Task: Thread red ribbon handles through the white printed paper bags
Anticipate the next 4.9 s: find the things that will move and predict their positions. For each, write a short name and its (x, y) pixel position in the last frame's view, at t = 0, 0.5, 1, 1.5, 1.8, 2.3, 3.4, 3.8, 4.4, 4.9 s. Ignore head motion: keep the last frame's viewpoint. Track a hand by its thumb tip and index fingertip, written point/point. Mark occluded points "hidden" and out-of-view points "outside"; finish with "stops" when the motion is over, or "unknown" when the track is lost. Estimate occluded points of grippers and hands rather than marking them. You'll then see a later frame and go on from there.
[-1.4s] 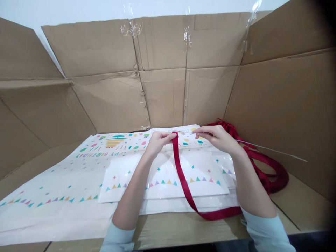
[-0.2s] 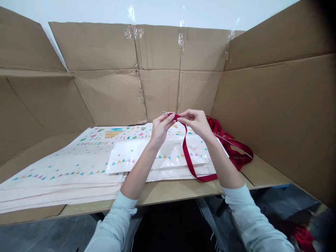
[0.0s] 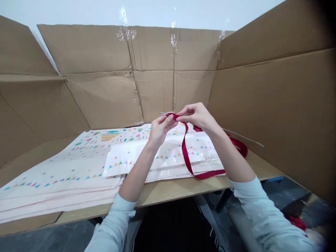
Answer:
red ribbon: (188, 164) (189, 168) (193, 168) (177, 175) (173, 172) (168, 171) (166, 169) (168, 174) (167, 179) (168, 182)
thin metal threading wire: (223, 129) (239, 133) (268, 148) hidden hidden hidden hidden (246, 146) (235, 146) (223, 146)
white printed bag: (155, 155) (155, 155) (155, 155) (132, 156) (131, 156) (124, 157) (124, 158) stops
left hand: (174, 115)/(173, 115) (185, 122)/(185, 123) (188, 144)/(188, 138) (173, 151)/(172, 143) (171, 147)/(173, 141) (169, 144)/(174, 143) (168, 141)/(169, 144) (169, 142)/(171, 143) (171, 144)/(171, 143) (167, 151)/(170, 146)
right hand: (176, 119)/(178, 118) (185, 127)/(193, 125) (201, 136)/(206, 133) (175, 142)/(180, 138) (175, 142)/(180, 139) (169, 139)/(174, 137) (168, 143)/(172, 138) (183, 142)/(187, 140) (180, 145)/(183, 144) (176, 147)/(174, 147)

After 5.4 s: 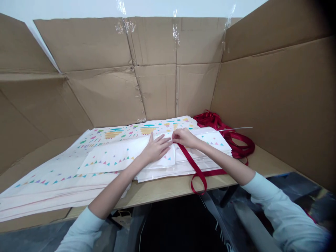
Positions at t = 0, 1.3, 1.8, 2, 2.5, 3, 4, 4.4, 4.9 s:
red ribbon: (200, 174) (203, 141) (214, 137) (227, 136) (217, 147) (217, 147) (206, 157) (200, 163) (205, 150)
thin metal threading wire: (220, 130) (220, 139) (220, 139) (220, 139) (218, 140) (218, 140) (191, 140) (190, 140) (204, 139)
left hand: (169, 148)/(173, 143) (173, 152)/(179, 144) (174, 151)/(179, 144) (174, 151)/(179, 144) (173, 151)/(179, 144) (173, 151)/(178, 144) (175, 150)/(181, 143) stops
right hand: (173, 140)/(174, 140) (212, 144)/(212, 141) (241, 134)/(240, 133) (272, 130)/(274, 129) (261, 139)/(257, 142) (266, 142)/(263, 139) (202, 141)/(203, 141) (207, 141)/(207, 141) (229, 137)/(228, 140)

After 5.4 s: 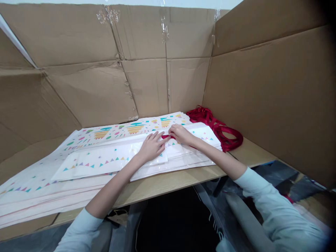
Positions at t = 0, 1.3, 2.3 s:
red ribbon: (166, 137) (200, 122) (191, 127)
white printed bag: (113, 157) (113, 157) (128, 153)
left hand: (164, 145)/(170, 138) (163, 144)/(163, 132) unknown
right hand: (170, 133)/(170, 136) (243, 104)/(240, 104) (164, 143)/(164, 135)

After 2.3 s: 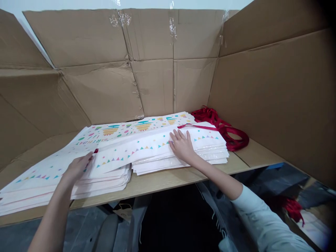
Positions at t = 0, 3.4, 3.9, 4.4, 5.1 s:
red ribbon: (197, 127) (143, 83) (175, 119) (166, 129) (174, 133)
thin metal threading wire: hidden (176, 15) (216, 78) (222, 79) (240, 117)
white printed bag: (136, 148) (130, 48) (175, 120) (168, 133) (141, 140)
right hand: (170, 141)/(170, 133) (201, 72)/(199, 70) unknown

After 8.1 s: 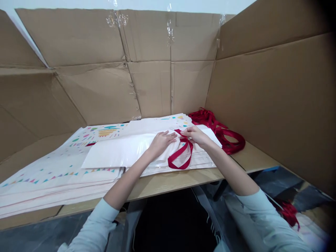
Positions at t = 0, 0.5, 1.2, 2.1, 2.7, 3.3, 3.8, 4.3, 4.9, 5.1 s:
red ribbon: (177, 167) (189, 170) (187, 173) (184, 172) (187, 165) (191, 168) (191, 168) (183, 163) (181, 160) (179, 160)
thin metal threading wire: (223, 160) hidden hidden hidden (245, 156) (247, 153) (246, 152) (223, 141) (226, 139) (220, 136)
white printed bag: (131, 148) (133, 147) (132, 146) (131, 145) (131, 146) (130, 147) (129, 147) (125, 149) (122, 152) (121, 152)
left hand: (176, 140)/(178, 136) (177, 140)/(178, 136) (178, 139)/(179, 138) (176, 140)/(179, 139) (174, 138)/(175, 140) (174, 139)/(176, 140) (175, 140)/(176, 140) (168, 143)/(173, 139) (167, 142)/(170, 138) (166, 141)/(169, 137)
right hand: (179, 133)/(186, 136) (176, 131)/(181, 132) (176, 134)/(181, 135) (176, 134)/(179, 136) (183, 139)/(189, 141) (185, 141)/(191, 141) (185, 141)/(189, 141) (180, 141)/(178, 142) (174, 140)/(173, 139) (170, 139)/(170, 136)

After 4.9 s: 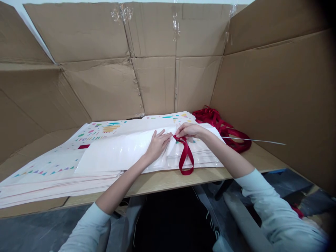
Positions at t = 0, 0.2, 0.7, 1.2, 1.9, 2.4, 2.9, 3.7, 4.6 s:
red ribbon: (184, 158) (181, 158) (182, 156) (187, 136) (191, 134) (196, 134) (198, 135) (187, 145) (173, 137)
thin metal threading wire: (234, 139) (227, 135) (219, 128) (219, 128) (219, 128) (219, 128) (212, 128) (206, 128) hidden
left hand: (170, 140)/(173, 136) (169, 138)/(172, 134) (169, 142)/(173, 136) (169, 145)/(174, 137) (170, 146)/(176, 138) (170, 145)/(175, 138) (170, 146)/(176, 138) (177, 148)/(178, 138) (173, 144)/(171, 130)
right hand: (177, 138)/(177, 137) (173, 137)/(173, 134) (179, 138)/(177, 133) (196, 135)/(190, 127) (195, 125)/(193, 126) (216, 133)/(214, 129) (251, 128)/(251, 127) (235, 122)/(233, 124) (173, 135)/(172, 136)

